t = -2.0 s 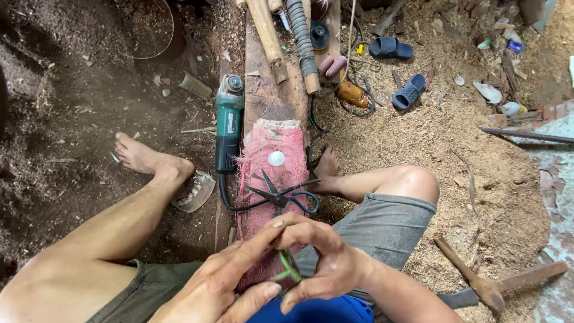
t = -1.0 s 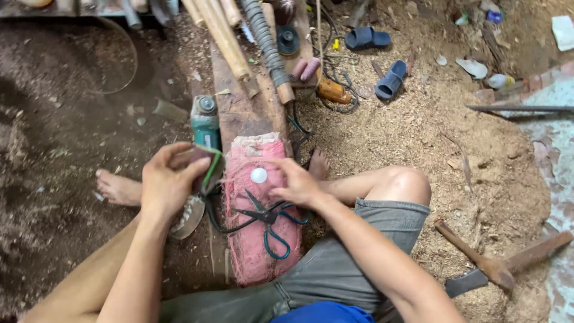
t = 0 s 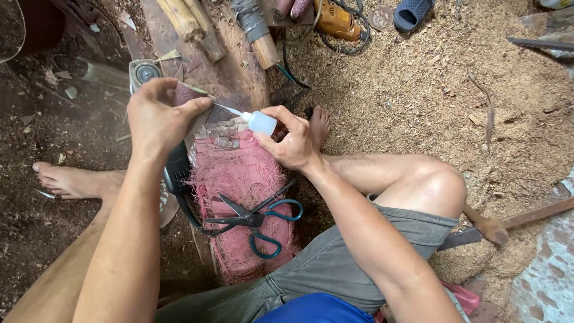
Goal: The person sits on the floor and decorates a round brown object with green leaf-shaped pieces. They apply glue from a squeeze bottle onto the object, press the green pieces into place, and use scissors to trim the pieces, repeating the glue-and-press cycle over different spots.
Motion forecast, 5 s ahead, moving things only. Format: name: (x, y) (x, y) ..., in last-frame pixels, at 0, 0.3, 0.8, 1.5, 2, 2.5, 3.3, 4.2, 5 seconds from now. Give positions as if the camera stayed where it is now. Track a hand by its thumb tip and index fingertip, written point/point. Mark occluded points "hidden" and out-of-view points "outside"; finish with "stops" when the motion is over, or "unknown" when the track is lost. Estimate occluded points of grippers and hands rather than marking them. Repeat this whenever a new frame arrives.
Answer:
round green object wrapped in brown sandpaper: (188, 96) (199, 94) (199, 90) (201, 91) (202, 92) (202, 94) (208, 102) stops
small white glue squeeze bottle: (261, 123) (262, 122) (269, 121) (261, 132) (262, 132) (293, 112) (340, 91) (314, 89) (204, 68)
left hand: (206, 103)/(172, 83) (219, 101)/(185, 82) (220, 100)/(188, 81) (222, 100)/(190, 81) (223, 102)/(190, 80) (211, 109)/(187, 86) (215, 115)/(200, 86) (209, 113)/(195, 89) (213, 117)/(205, 93)
right hand: (257, 132)/(263, 113) (257, 130)/(264, 112) (260, 128)/(268, 110) (254, 142)/(259, 121) (255, 143)/(258, 122) (283, 124)/(285, 105) (313, 103)/(327, 85) (295, 100)/(303, 71) (210, 76)/(209, 52)

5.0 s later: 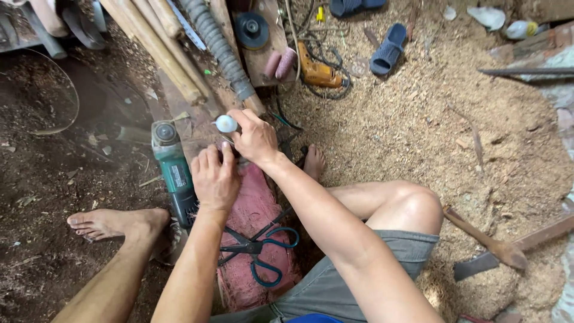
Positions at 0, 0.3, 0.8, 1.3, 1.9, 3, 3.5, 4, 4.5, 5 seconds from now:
round green object wrapped in brown sandpaper: (229, 151) (234, 148) (213, 185) outside outside outside outside outside outside outside
small white glue squeeze bottle: (225, 124) (233, 126) (232, 165) stops
scissors with teal handles: (253, 248) (253, 248) (253, 248) (253, 248) (253, 248) (253, 248) (253, 248) (253, 248) (281, 236) (280, 243)
left hand: (232, 160)/(226, 142) (238, 162)/(231, 142) (191, 181)/(200, 157) outside/(236, 321) outside outside unknown
right hand: (230, 129)/(230, 112) (243, 135)/(242, 110) (318, 212)/(325, 181) outside outside outside outside outside (299, 257)/(291, 218) (307, 256)/(292, 225)

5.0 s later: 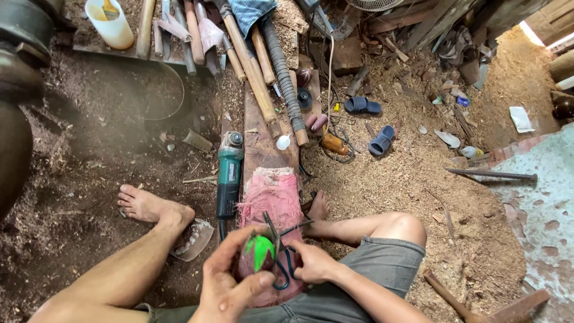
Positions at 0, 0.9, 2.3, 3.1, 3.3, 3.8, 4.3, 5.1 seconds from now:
round green object wrapped in brown sandpaper: (257, 257) (261, 273) (263, 277) (258, 266) (248, 270) (239, 280) (233, 268) (207, 258)
small white glue squeeze bottle: (283, 143) (283, 143) (283, 143) (283, 143) (283, 143) (283, 143) (279, 146) (312, 230)
scissors with teal handles: (278, 246) (328, 264) (314, 263) (316, 231) (285, 256) (273, 259) stops
left hand: (271, 278)/(261, 231) (274, 302)/(276, 248) (275, 296)/(280, 254) (267, 293)/(264, 240) (256, 277)/(255, 242) (249, 298)/(241, 253) (241, 281)/(233, 247) (206, 267)/(226, 240)
right hand: (296, 270)/(287, 241) (330, 314)/(330, 237) (316, 319)/(308, 239) (304, 264)/(315, 224) (292, 268)/(289, 244) (279, 182)/(294, 155) (273, 166)/(287, 156) (326, 274)/(321, 238)

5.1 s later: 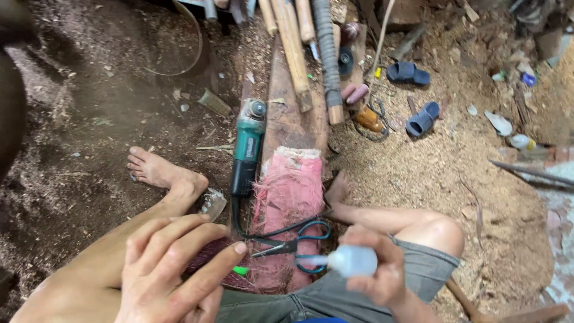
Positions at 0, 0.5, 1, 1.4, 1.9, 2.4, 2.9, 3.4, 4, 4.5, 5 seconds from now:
round green object wrapped in brown sandpaper: (218, 263) (222, 280) (223, 283) (224, 282) (225, 283) (215, 279) (224, 278) (271, 269) (289, 294) (299, 306) (283, 288)
small white glue squeeze bottle: (352, 261) (357, 308) (356, 310) (351, 306) (348, 308) (352, 259) (286, 192) (295, 194) stops
left hand: (216, 269)/(241, 247) (217, 285)/(247, 260) (218, 289)/(248, 264) (220, 289)/(249, 264) (223, 288)/(252, 264) (215, 293)/(231, 257) (219, 292)/(227, 245) (268, 294)/(265, 224) (295, 309)/(287, 254) (302, 317)/(304, 273) (289, 317)/(284, 251)
right hand: (347, 281)/(346, 238) (325, 315)/(332, 264) (323, 320)/(333, 270) (321, 319)/(327, 267) (314, 322)/(326, 272) (336, 276)/(334, 235) (280, 200)/(286, 181) (322, 301)/(285, 216) outside/(289, 256) (306, 320)/(285, 273) (301, 308)/(282, 242)

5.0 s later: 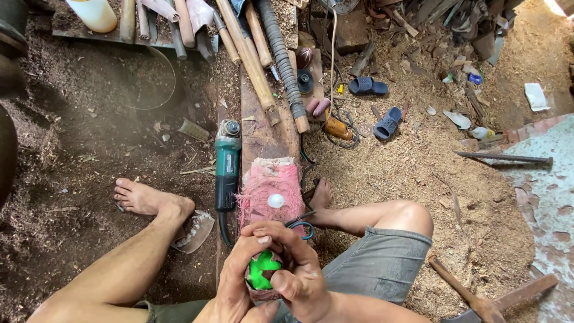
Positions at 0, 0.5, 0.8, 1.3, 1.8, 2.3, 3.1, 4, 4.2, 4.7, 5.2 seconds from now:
round green object wrapped in brown sandpaper: (265, 272) (270, 263) (257, 255) (240, 247) (248, 268) (247, 264) (261, 274) (260, 276) (258, 276) (239, 280) (236, 261)
small white glue squeeze bottle: (275, 201) (275, 201) (275, 201) (275, 201) (275, 205) (316, 228) (323, 238) (328, 240) (336, 234) (349, 230) (370, 242)
left hand: (275, 302)/(263, 242) (282, 302)/(261, 236) (234, 241)/(243, 220) (262, 268)/(223, 203) (271, 270)/(242, 232) (268, 287)/(251, 229) (255, 305)/(262, 233) (257, 307)/(264, 234) (254, 306)/(261, 235) (253, 314)/(256, 235) (233, 297)/(243, 236)
right hand: (278, 282)/(260, 232) (286, 272)/(265, 233) (293, 266)/(259, 222) (307, 214)/(306, 185) (275, 216)/(279, 197) (325, 248)/(332, 219) (352, 281)/(340, 236) (358, 282)/(344, 237) (364, 274)/(349, 231) (373, 262)/(350, 227) (373, 279)/(346, 237)

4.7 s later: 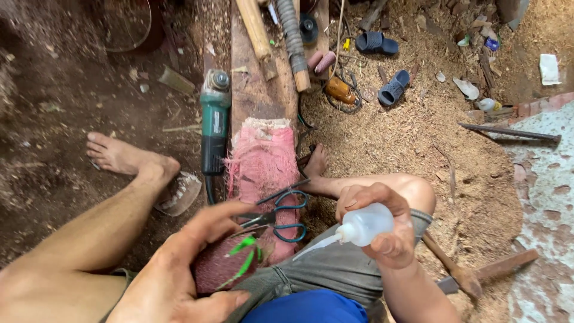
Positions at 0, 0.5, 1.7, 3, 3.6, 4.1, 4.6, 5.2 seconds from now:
round green object wrapped in brown sandpaper: (227, 261) (224, 239) (260, 277) (265, 281) (265, 283) (248, 253) (254, 244) (267, 277)
small white glue squeeze bottle: (367, 224) (395, 248) (400, 258) (393, 281) (396, 274) (305, 179) (273, 175) (290, 183)
left hand: (242, 298)/(248, 210) (219, 280)/(233, 211) (258, 305)/(277, 244) (263, 312)/(281, 248) (261, 313)/(281, 248) (256, 290)/(251, 220) (253, 282)/(260, 212) (277, 299)/(270, 237)
right hand: (379, 250)/(356, 208) (380, 272)/(351, 220) (402, 277)/(374, 226) (385, 311)/(371, 249) (399, 299)/(377, 242) (301, 190)/(306, 168) (269, 184)/(275, 164) (299, 300)/(312, 290)

